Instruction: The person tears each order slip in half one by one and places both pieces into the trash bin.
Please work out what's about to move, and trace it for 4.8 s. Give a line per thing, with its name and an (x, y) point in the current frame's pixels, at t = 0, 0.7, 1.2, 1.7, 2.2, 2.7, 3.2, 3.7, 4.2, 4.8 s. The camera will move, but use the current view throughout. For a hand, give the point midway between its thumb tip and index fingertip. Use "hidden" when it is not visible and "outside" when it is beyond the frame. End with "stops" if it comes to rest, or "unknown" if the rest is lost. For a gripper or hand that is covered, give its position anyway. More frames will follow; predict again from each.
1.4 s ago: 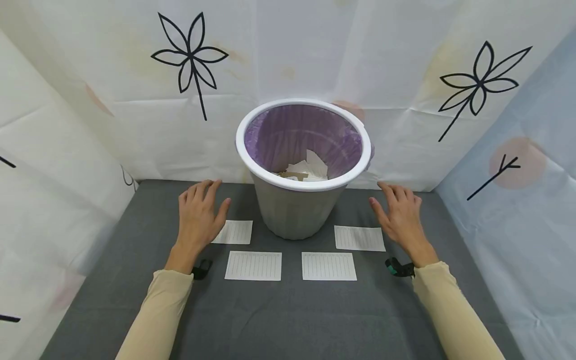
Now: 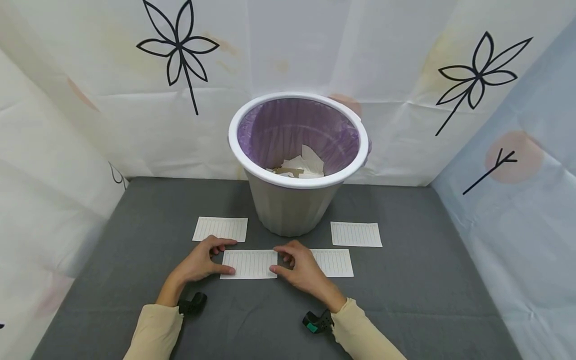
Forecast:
white lined order slip: (249, 264) (249, 265) (251, 263) (265, 255) (286, 251) (296, 251) stops
left hand: (232, 260) (233, 268) (237, 260) (249, 252) (275, 244) (290, 238) stops
right hand: (271, 260) (262, 265) (263, 262) (278, 247) (298, 242) (303, 241) stops

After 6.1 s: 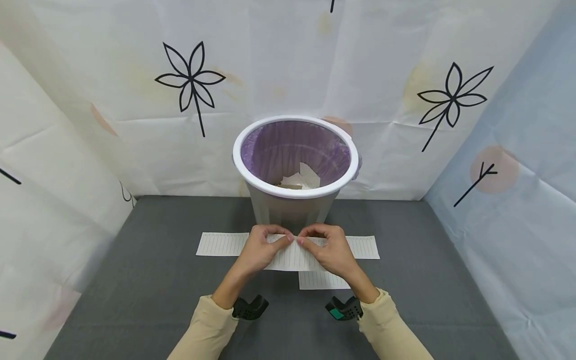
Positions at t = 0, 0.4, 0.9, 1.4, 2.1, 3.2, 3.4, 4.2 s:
white lined order slip: (295, 254) (296, 254) (294, 253) (293, 250) (290, 244) (245, 229) (232, 212) (275, 130)
white lined half slip: hidden hidden hidden hidden hidden (340, 221) (349, 202) (329, 132)
left hand: (292, 241) (292, 239) (291, 237) (288, 235) (281, 232) (240, 207) (227, 189) (258, 113)
right hand: (296, 241) (297, 240) (296, 239) (296, 237) (304, 236) (335, 206) (347, 183) (334, 107)

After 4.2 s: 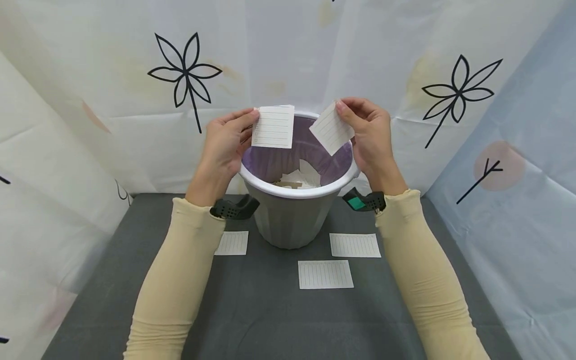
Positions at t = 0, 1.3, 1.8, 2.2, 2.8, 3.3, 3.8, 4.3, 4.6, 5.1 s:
white lined order slip: (274, 127) (289, 118) (289, 122) (289, 122) hidden hidden hidden hidden hidden hidden
white lined half slip: (331, 129) (316, 126) (315, 129) (316, 127) hidden hidden hidden hidden hidden hidden
left hand: (256, 109) (287, 103) (288, 107) (290, 106) (293, 118) (293, 124) (285, 149) (300, 198) (311, 225) (319, 247)
right hand: (336, 102) (313, 104) (308, 108) (308, 108) (303, 120) (320, 130) (349, 156) (357, 191) (353, 213) (344, 237)

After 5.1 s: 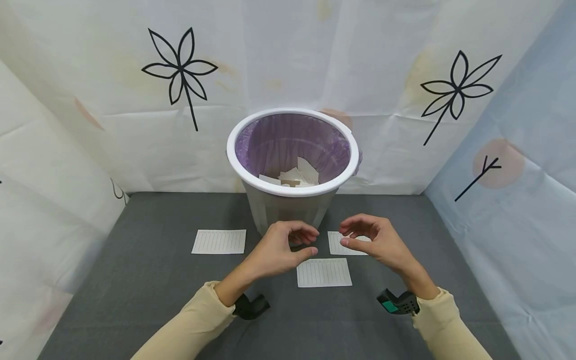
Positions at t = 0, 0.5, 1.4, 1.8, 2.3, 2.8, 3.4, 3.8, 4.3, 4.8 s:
white lined order slip: (324, 272) (324, 272) (324, 273) (325, 273) (323, 262) (321, 261) (313, 254) (308, 242) (302, 227) (301, 220)
left hand: (317, 246) (321, 261) (316, 272) (316, 276) (319, 265) (311, 264) (301, 254) (296, 238) (290, 218) (293, 208)
right hand: (342, 236) (332, 256) (325, 276) (326, 274) (324, 271) (324, 262) (323, 250) (320, 239) (316, 225) (315, 217)

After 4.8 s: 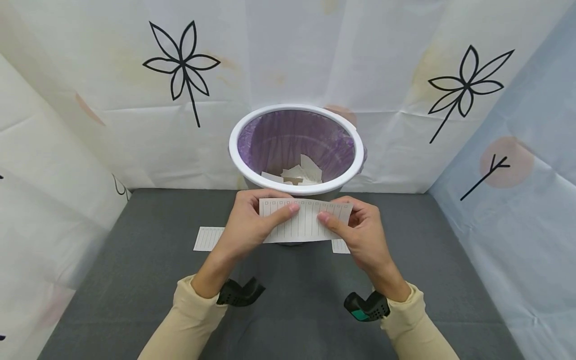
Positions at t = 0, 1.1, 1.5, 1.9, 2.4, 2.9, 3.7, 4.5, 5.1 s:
white lined order slip: (305, 220) (306, 223) (306, 225) (306, 226) (306, 228) (301, 224) (292, 218) (288, 214) (270, 204)
left hand: (297, 207) (303, 208) (304, 210) (304, 212) (303, 210) (301, 203) (294, 196) (285, 187) (273, 176)
right hand: (319, 216) (310, 209) (309, 210) (309, 212) (308, 213) (309, 210) (320, 204) (333, 200) (349, 191)

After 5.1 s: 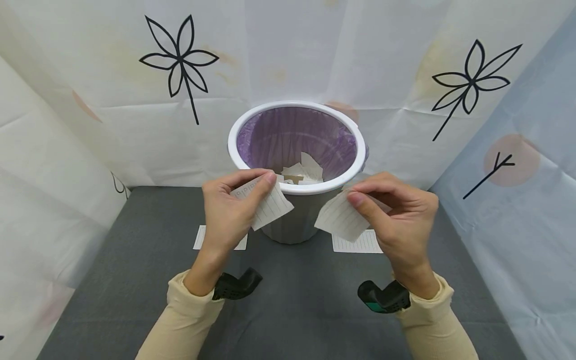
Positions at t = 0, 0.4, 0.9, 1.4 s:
white lined order slip: (269, 204) (255, 183) (244, 141) (260, 102)
white lined half slip: (344, 215) (362, 192) (373, 142) (354, 102)
left hand: (272, 176) (256, 152) (246, 105) (260, 63)
right hand: (350, 192) (372, 166) (385, 107) (357, 66)

